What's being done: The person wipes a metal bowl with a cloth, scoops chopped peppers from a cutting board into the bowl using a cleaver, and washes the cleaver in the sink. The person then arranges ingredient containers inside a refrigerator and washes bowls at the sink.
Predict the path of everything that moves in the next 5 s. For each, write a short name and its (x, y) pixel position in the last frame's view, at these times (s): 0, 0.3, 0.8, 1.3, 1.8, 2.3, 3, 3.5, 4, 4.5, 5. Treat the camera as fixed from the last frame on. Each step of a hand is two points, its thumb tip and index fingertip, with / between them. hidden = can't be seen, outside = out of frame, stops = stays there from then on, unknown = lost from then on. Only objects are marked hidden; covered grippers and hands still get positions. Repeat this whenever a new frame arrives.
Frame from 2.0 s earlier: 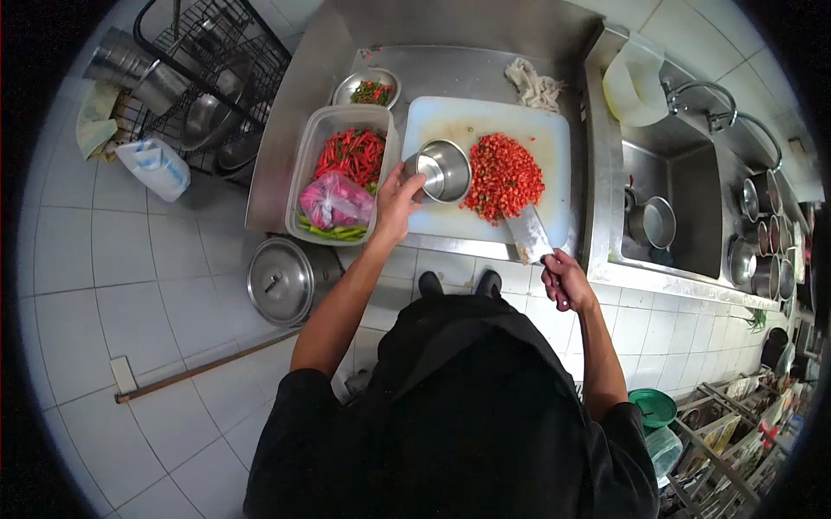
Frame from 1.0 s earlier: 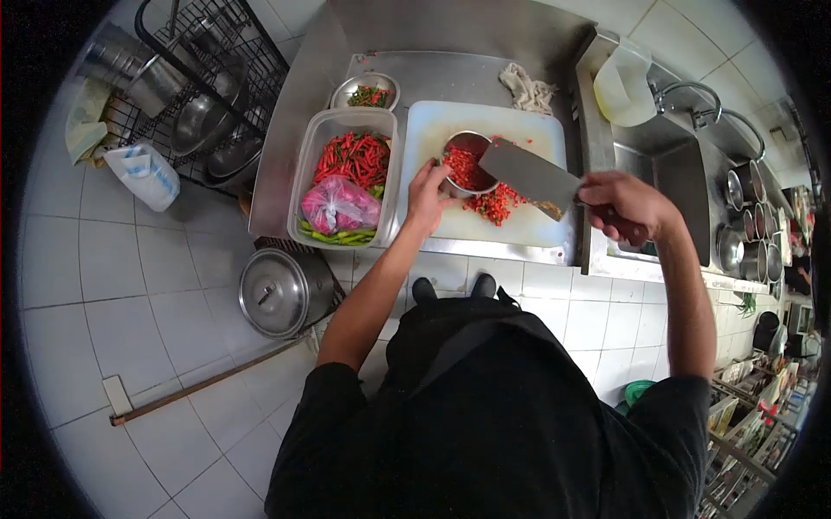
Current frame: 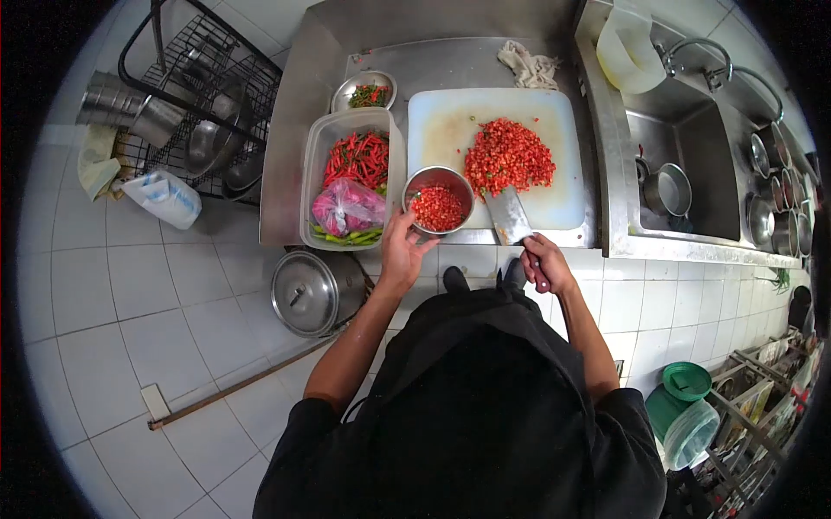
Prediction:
small steel bowl: (438, 201) (440, 199) (446, 180) (481, 161) (458, 152) (451, 172) (446, 184) (472, 168) (474, 165) (451, 178) (439, 196)
cleaver with red handle: (512, 221) (513, 218) (537, 217) (529, 187) (574, 230) (545, 209) (532, 207) (543, 198) (560, 183) (574, 194) (536, 187)
left hand: (409, 214)/(414, 206) (413, 212)/(414, 200) (424, 193)/(414, 185) (460, 173)/(451, 163) (432, 164)/(436, 160) (425, 186)/(427, 182) (419, 200)/(413, 190) (447, 179)/(435, 169) (449, 177)/(451, 167) (424, 194)/(426, 180) (412, 214)/(413, 198)
right hand: (527, 239)/(524, 245) (529, 233)/(527, 240) (559, 236)/(555, 240) (564, 195)/(571, 210) (603, 260)/(597, 267) (564, 223)/(562, 234) (551, 216)/(552, 229) (570, 202)/(578, 216) (605, 203)/(603, 217) (576, 223)/(572, 227) (540, 209)/(536, 215)

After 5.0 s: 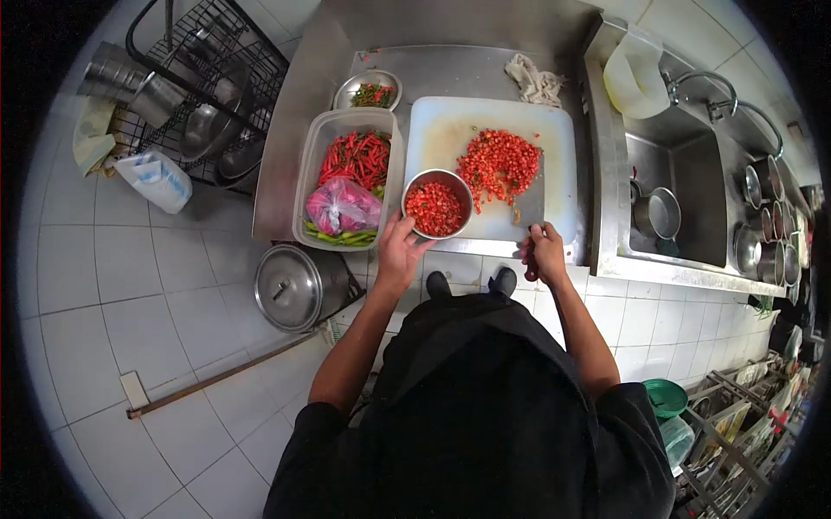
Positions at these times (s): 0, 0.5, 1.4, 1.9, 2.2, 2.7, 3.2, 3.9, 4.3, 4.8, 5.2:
small steel bowl: (436, 204) (442, 204) (522, 165) (483, 165) (448, 200) (430, 230) (426, 241) (448, 147) (437, 121) (438, 126) (433, 115)
cleaver with red handle: (531, 202) (523, 206) (574, 179) (582, 144) (564, 155) (515, 157) (506, 135) (553, 185) (552, 204) (543, 202) (542, 200)
left hand: (409, 220)/(410, 204) (413, 220)/(410, 203) (499, 172)/(497, 161) (454, 177)/(458, 170) (420, 214)/(425, 204) (403, 248)/(405, 231) (401, 261)/(401, 242) (424, 162)/(430, 159) (420, 132)/(423, 131) (441, 150)/(430, 157) (427, 126)/(420, 132)
right hand: (534, 224)/(529, 229) (534, 224)/(529, 231) (603, 186)/(613, 202) (618, 177)/(617, 184) (576, 186)/(575, 185) (544, 185)/(539, 172) (545, 154)/(533, 139) (558, 219)/(555, 210) (552, 238)/(549, 230) (538, 234)/(539, 225) (539, 233)/(540, 224)

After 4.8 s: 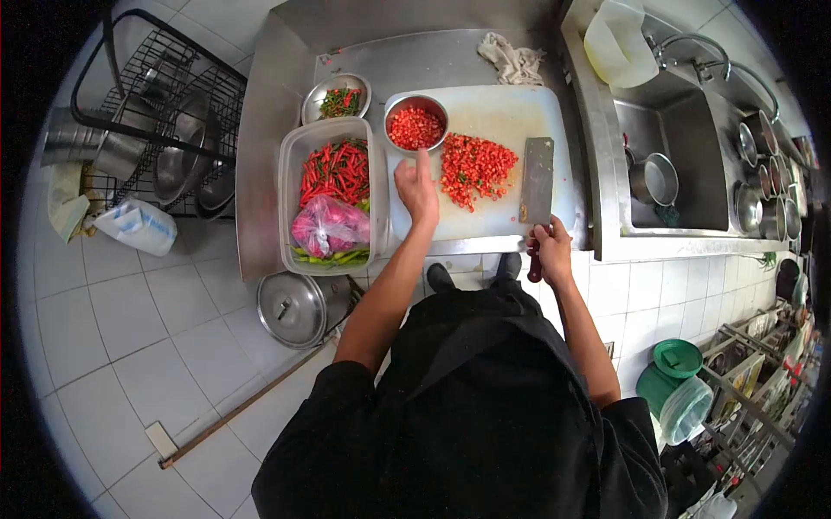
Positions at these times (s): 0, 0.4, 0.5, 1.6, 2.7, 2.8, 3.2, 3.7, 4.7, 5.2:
small steel bowl: (415, 125) (408, 114) stops
cleaver with red handle: (538, 191) (537, 189) (536, 189) (512, 190) (453, 130) (440, 121) (436, 107) (540, 131) (489, 143) (498, 152)
chopped red peppers: (476, 169) (476, 169) (476, 169) (486, 152) (422, 117) (419, 113) (463, 181) (463, 181) (476, 176) (476, 181)
left hand: (422, 152)/(412, 159) (403, 127)/(398, 134) (414, 136)/(411, 149) (512, 140)/(498, 129) (415, 83)/(410, 87) (412, 85)/(414, 95) (399, 85)/(414, 90) (418, 168)/(411, 162) (435, 164)/(423, 149) (434, 167)/(427, 155)
right hand: (537, 226)/(537, 215) (537, 225)/(537, 214) (536, 225)/(535, 214) (515, 212)/(511, 205) (468, 130)/(468, 137) (454, 114)/(459, 126) (454, 86)/(462, 98) (567, 171)/(561, 159) (542, 156)/(519, 144) (551, 167)/(527, 153)

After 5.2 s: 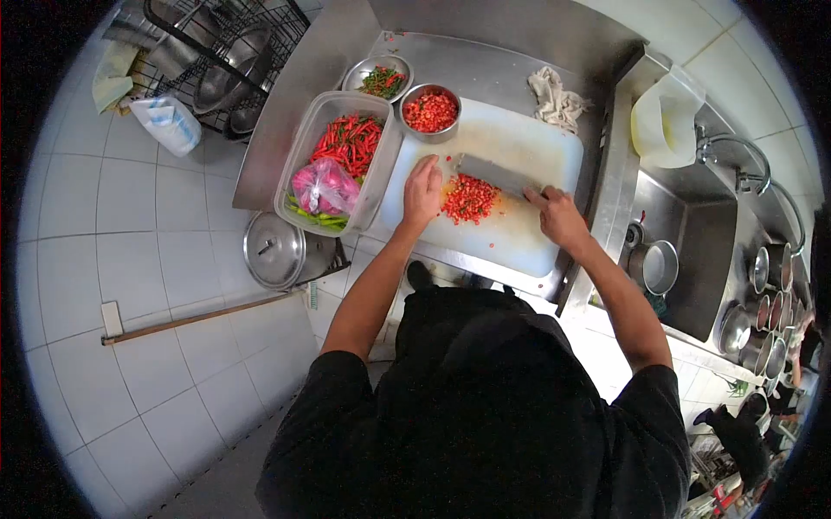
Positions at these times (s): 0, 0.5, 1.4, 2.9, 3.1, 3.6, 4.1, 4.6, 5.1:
cleaver with red handle: (501, 179) (514, 194) (516, 263) (427, 167) (430, 137) (443, 147) (530, 212) (502, 199) (501, 202)
chopped red peppers: (469, 197) (475, 197) (474, 201) (420, 130) (427, 119) (421, 110) stops
left hand: (436, 170)/(435, 157) (463, 181)/(463, 167) (466, 182)/(467, 165) (450, 105)/(448, 104) (438, 87)/(436, 97) (426, 76)/(429, 85) (426, 169)/(417, 147) (453, 202)/(455, 186) (439, 209)/(439, 191)
right hand: (546, 212)/(528, 190) (546, 240)/(536, 214) (494, 295)/(506, 282) (434, 178)/(432, 181) (441, 137)/(436, 146) (474, 156)/(471, 169) (533, 254)/(536, 234) (524, 245)/(521, 219) (529, 252)/(521, 223)

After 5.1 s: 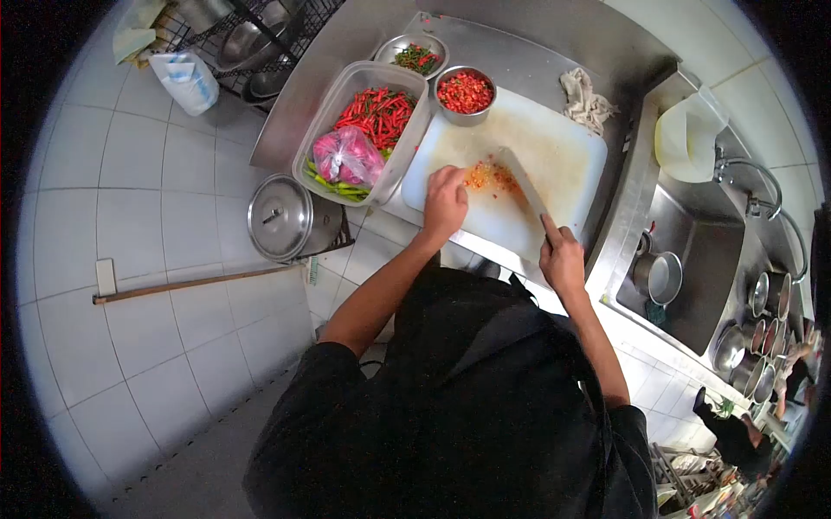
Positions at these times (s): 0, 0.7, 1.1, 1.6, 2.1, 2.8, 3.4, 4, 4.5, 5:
cleaver with red handle: (527, 191) (525, 211) (526, 241) (475, 221) (482, 154) (527, 172) (511, 91) (538, 173) (525, 177) (525, 177)
left hand: (463, 190)/(467, 172) (487, 172)/(497, 158) (465, 185)/(474, 165) (485, 188)/(489, 164) (489, 108)/(491, 95) (460, 95)/(466, 95) (486, 108)/(490, 103) (510, 88)/(512, 92) (661, 202)/(659, 209) (704, 249)/(702, 253)
right hand: (550, 244)/(545, 214) (522, 262)/(528, 237) (505, 269)/(511, 257) (458, 244)/(457, 238) (465, 176)/(461, 176) (525, 197)/(518, 196) (507, 109)/(502, 111) (523, 208)/(528, 202) (739, 236)/(744, 240) (733, 235)/(729, 232)

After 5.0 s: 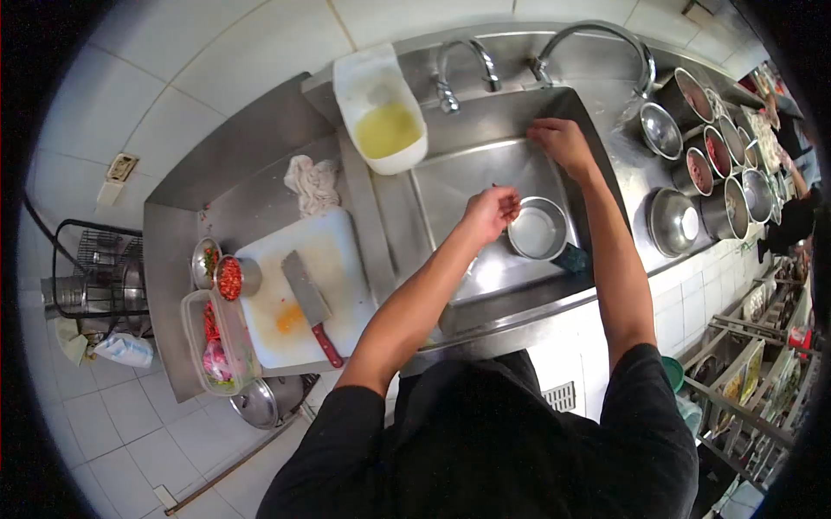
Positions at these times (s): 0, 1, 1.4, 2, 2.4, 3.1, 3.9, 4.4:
cleaver with red handle: (308, 296) (308, 296) (308, 296) (308, 296) (307, 296) (417, 279) (564, 245) (548, 170)
left hand: (512, 187)/(515, 193) (586, 162)/(578, 157) (589, 171)/(578, 169) (368, 289)/(364, 288) (335, 344)/(322, 345) (417, 377)/(413, 364) (565, 235)/(564, 233) (586, 220)/(587, 214)
right hand: (536, 131)/(532, 131) (588, 155)/(584, 151) (585, 157)/(584, 151) (547, 203)/(546, 205) (349, 345)/(359, 338) (397, 344)/(406, 332) (577, 267)/(578, 263) (580, 187)/(569, 190)

